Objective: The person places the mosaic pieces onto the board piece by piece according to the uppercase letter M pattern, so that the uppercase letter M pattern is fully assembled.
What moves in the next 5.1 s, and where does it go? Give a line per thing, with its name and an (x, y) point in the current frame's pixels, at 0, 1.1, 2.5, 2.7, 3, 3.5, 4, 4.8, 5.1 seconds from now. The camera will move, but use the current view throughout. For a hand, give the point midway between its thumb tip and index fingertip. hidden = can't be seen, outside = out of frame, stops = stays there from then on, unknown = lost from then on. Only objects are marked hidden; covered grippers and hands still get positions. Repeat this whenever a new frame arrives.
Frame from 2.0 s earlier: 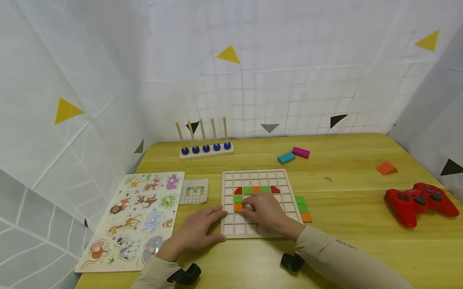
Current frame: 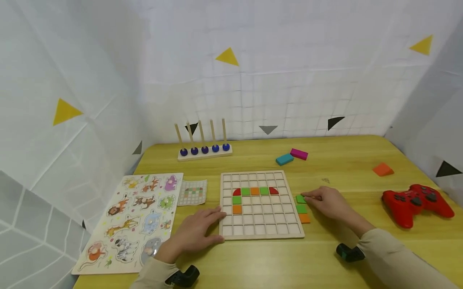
green square mosaic tile: (300, 199) (286, 195) (257, 200) stops
right hand: (308, 197) (293, 198) (264, 200) (264, 200) (263, 199) (266, 199) (307, 206) (311, 209) (311, 207)

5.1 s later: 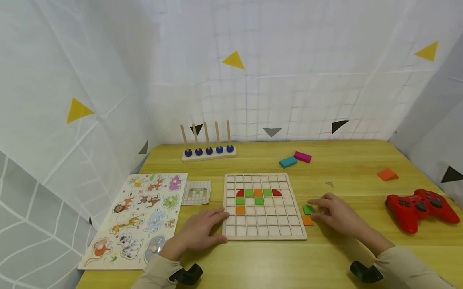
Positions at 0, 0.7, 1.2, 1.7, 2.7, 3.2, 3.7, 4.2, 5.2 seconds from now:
green square mosaic tile: (308, 210) (302, 201) (280, 199) stops
orange square mosaic tile: (307, 221) (307, 221) (307, 221) (307, 221) (307, 221) (307, 221) (307, 219) (296, 211) (281, 209)
right hand: (314, 209) (307, 203) (287, 201) (286, 201) (291, 200) (312, 222) (313, 222) (303, 214) (288, 211)

